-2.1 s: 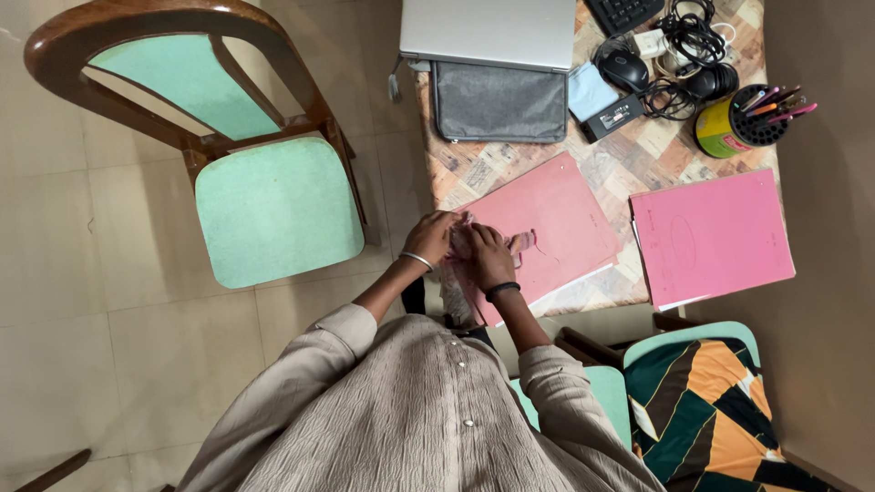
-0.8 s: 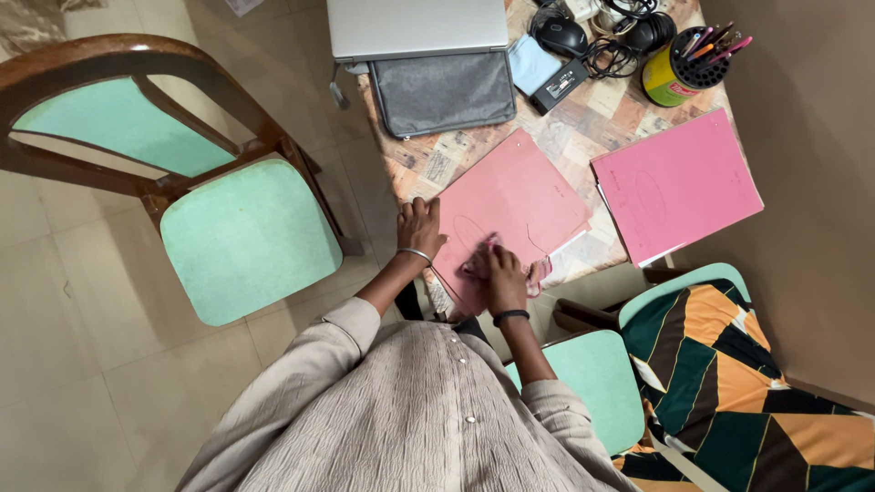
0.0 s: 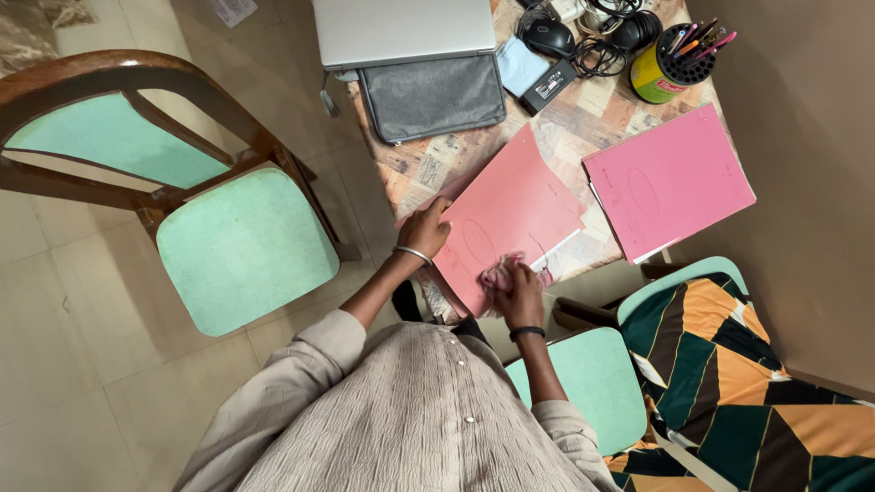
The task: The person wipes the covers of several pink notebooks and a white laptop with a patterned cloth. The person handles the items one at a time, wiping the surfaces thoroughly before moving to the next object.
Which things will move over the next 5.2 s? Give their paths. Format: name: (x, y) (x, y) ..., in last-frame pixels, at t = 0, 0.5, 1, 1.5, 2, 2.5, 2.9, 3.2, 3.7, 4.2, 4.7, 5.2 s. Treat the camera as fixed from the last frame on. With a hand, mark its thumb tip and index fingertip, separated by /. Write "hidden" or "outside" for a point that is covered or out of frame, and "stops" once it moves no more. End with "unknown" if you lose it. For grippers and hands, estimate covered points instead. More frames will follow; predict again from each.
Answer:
pink patterned cloth: (507, 275) (511, 275) (548, 259) (542, 258) (517, 249) (533, 240) (518, 252) (536, 251) (541, 235) (553, 221) (547, 210) (539, 201)
salmon pink notebook: (503, 221) (509, 221) (504, 187) (495, 226) (496, 235) (489, 233) (485, 234) (486, 238) (490, 236) (498, 238) stops
left hand: (450, 223)/(448, 202) (448, 215)/(450, 197) (484, 219)/(499, 205) (484, 298)/(491, 289) (467, 292)/(474, 254) (465, 290)/(472, 247) (483, 290)/(491, 248) (499, 298)/(510, 254) (502, 295)/(512, 253) (503, 286)/(513, 249) (506, 282)/(515, 247) (500, 265)/(504, 227)
right hand: (497, 289)/(508, 262) (508, 287)/(519, 260) (550, 264)/(566, 243) (539, 269)/(560, 246) (511, 262)/(526, 235) (524, 254)/(541, 229) (516, 273)/(527, 241) (534, 273)/(543, 244) (541, 254)/(548, 223) (540, 231)/(555, 205) (540, 229)/(550, 196) (537, 219)/(540, 187)

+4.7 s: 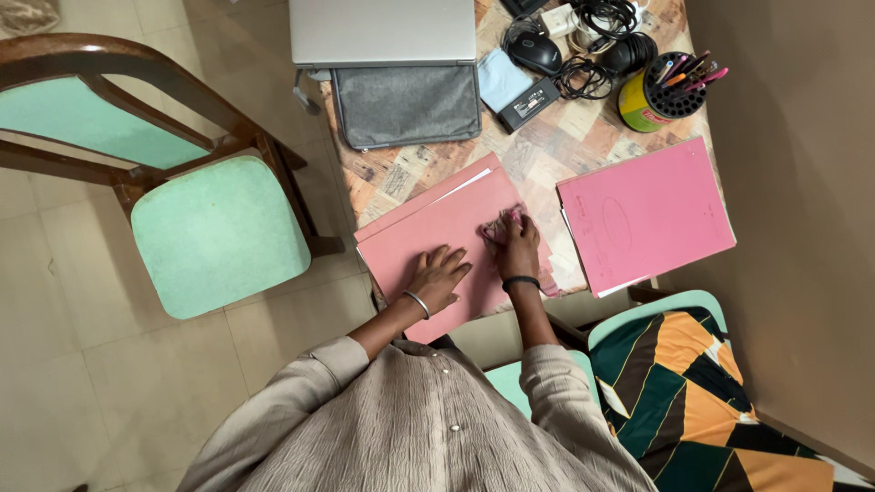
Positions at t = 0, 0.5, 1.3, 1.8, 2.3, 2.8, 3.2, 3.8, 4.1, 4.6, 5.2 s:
pink patterned cloth: (505, 230) (498, 219) (486, 190) (484, 197) (470, 223) (455, 235) (468, 210) (445, 222) (454, 244) (442, 256) (429, 253)
salmon pink notebook: (455, 250) (456, 252) (456, 246) (461, 243) (461, 239) (466, 239) (467, 237) (473, 237) (476, 236) (480, 235) (481, 226)
left hand: (456, 299)/(468, 264) (451, 281)/(459, 243) (442, 258)/(444, 219) (441, 253)/(440, 211) (459, 224)/(482, 201) (455, 242)/(469, 232) (466, 211)/(480, 199) (435, 228)/(456, 212) (449, 252)/(467, 239) (437, 261)/(452, 248) (419, 264)/(436, 247)
right hand: (496, 248)/(509, 216) (494, 238)/(500, 205) (480, 201)/(483, 174) (479, 210)/(489, 178) (512, 220)/(514, 195) (512, 227)/(512, 199) (515, 223)/(513, 199) (511, 229)/(511, 200) (513, 226)/(511, 201) (501, 233)/(509, 202) (495, 240)/(500, 212)

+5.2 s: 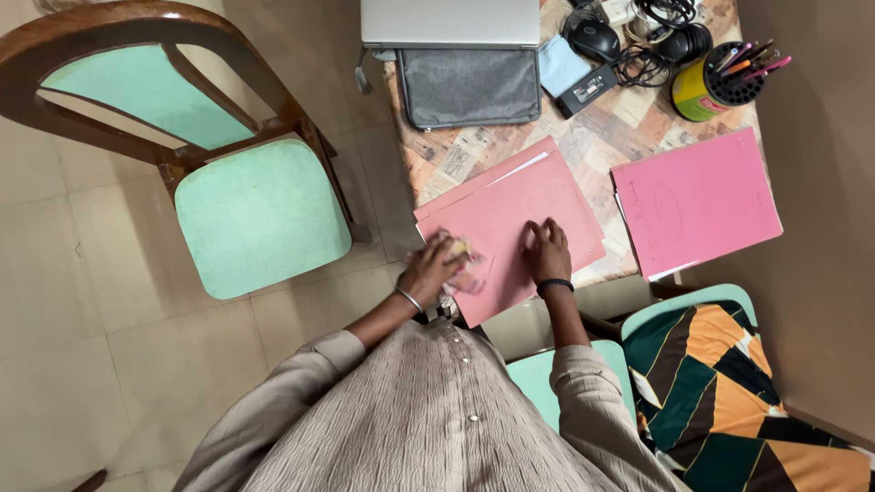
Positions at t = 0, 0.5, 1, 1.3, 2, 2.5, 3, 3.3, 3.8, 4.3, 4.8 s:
pink patterned cloth: (457, 262) (470, 251) (486, 271) (470, 282) (488, 291) (487, 279) (498, 259) (539, 251) (526, 255) (507, 243) (515, 225)
left hand: (446, 272)/(464, 257) (456, 256)/(473, 243) (477, 257)/(486, 242) (460, 237)/(481, 224) (461, 252)/(476, 232) stops
right hand: (524, 251)/(530, 224) (520, 272)/(524, 247) (465, 290)/(487, 261) (467, 299)/(472, 271) (491, 306)/(499, 280) (494, 297)/(494, 272) (504, 276)/(504, 253) (543, 263)/(548, 239) (525, 265)/(529, 243) (512, 258)/(510, 236) (513, 236)/(513, 217)

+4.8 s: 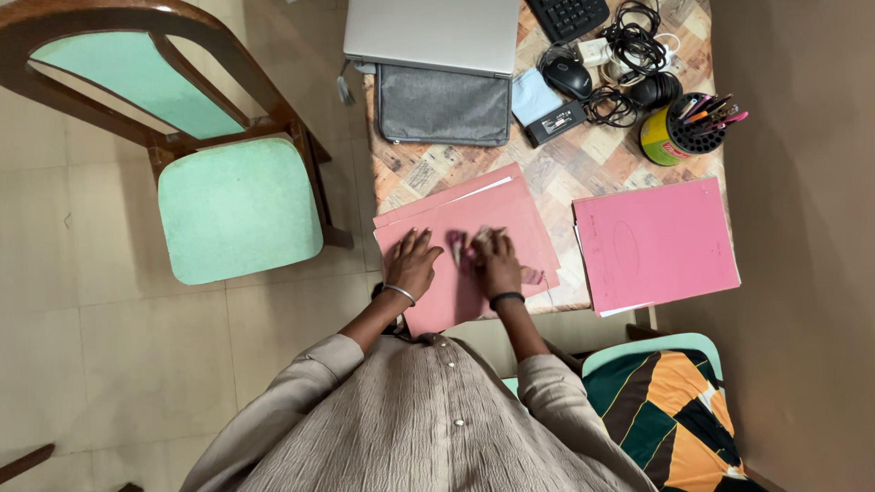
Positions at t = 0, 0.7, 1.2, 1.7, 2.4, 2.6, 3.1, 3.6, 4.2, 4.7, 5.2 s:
pink patterned cloth: (479, 249) (472, 256) (488, 249) (526, 270) (557, 266) (566, 266) (574, 267) (562, 275) (565, 290) stops
salmon pink notebook: (466, 254) (463, 255) (460, 256) (463, 255) (461, 251) (462, 247) (468, 251) (473, 234) (477, 238) (459, 241) (459, 243)
left hand: (427, 267)/(439, 252) (428, 269)/(436, 247) (426, 270)/(434, 250) (467, 301)/(473, 267) (474, 324)/(485, 286) (472, 308)/(479, 292) (467, 310)/(480, 291) (458, 269)/(472, 252) (469, 242)/(459, 214) (423, 238)/(404, 212) (421, 245)/(420, 219)
right hand: (476, 260)/(477, 241) (474, 273)/(466, 253) (482, 263)/(479, 241) (527, 282)/(527, 256) (557, 279)/(568, 255) (564, 277)/(576, 255) (569, 278)/(584, 256) (560, 285)/(571, 264) (508, 254)/(507, 244) (503, 262)/(519, 243) (511, 259)/(522, 242)

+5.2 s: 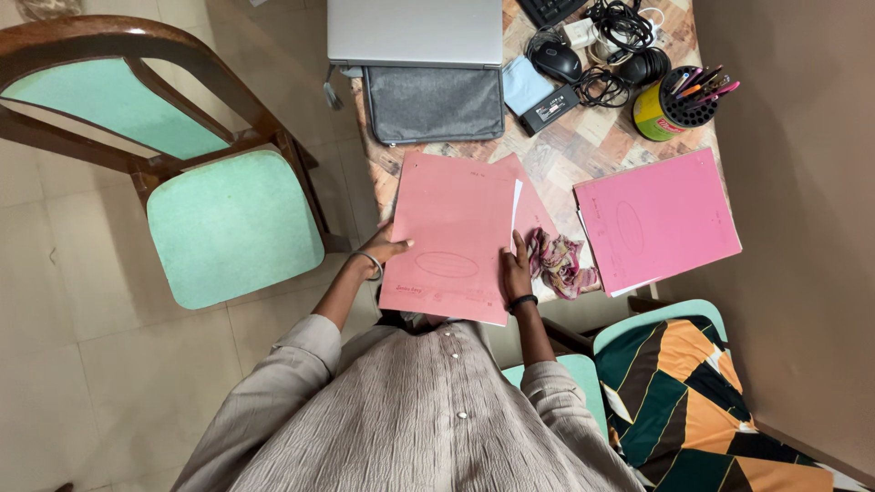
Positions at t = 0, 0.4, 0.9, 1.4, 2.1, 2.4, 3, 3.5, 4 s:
salmon pink notebook: (451, 238) (453, 242) (460, 230) (485, 247) (464, 260) (460, 266) (511, 239) (586, 242) (610, 223)
left hand: (414, 245)/(410, 219) (412, 230)/(415, 221) (424, 224)/(444, 225) (435, 241)/(440, 222) (413, 256)/(422, 240) (413, 272)/(415, 257) (456, 254)/(457, 228) (518, 246)/(529, 220) (557, 208)/(564, 186)
right hand: (505, 248)/(513, 230) (502, 246)/(522, 224) (473, 270)/(500, 229) (513, 267)/(555, 240) (502, 294)/(517, 273) (497, 306)/(514, 283) (538, 292)/(566, 269) (594, 300)/(625, 292) (620, 270)/(652, 268)

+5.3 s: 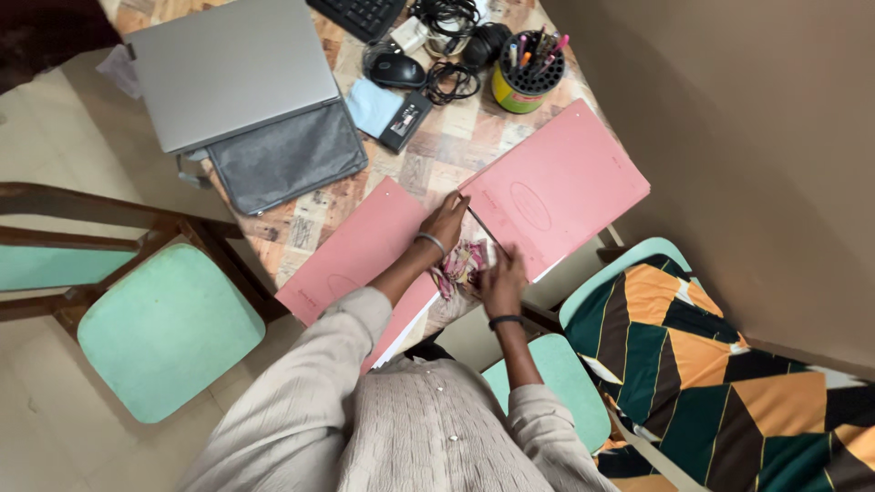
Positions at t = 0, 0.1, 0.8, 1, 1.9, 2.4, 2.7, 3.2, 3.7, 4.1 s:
pink patterned cloth: (462, 268) (470, 265) (399, 271) (332, 291) (309, 275) (294, 270) (312, 269) (309, 269) (306, 235) (325, 215)
left hand: (452, 223)/(466, 198) (443, 232)/(457, 207) (366, 303)/(369, 271) (349, 310)/(346, 272) (342, 323)/(327, 265) (343, 322)/(329, 269) (344, 322)/(327, 264) (342, 322)/(326, 263) (337, 324)/(322, 263) (335, 325)/(322, 267)
right hand: (484, 271)/(499, 247) (463, 281)/(476, 252) (447, 281)/(445, 250) (396, 297)/(383, 272) (383, 283)/(372, 263) (367, 282)/(357, 261) (393, 282)/(389, 250) (384, 277)/(370, 257) (374, 249)/(362, 224) (388, 228)/(382, 202)

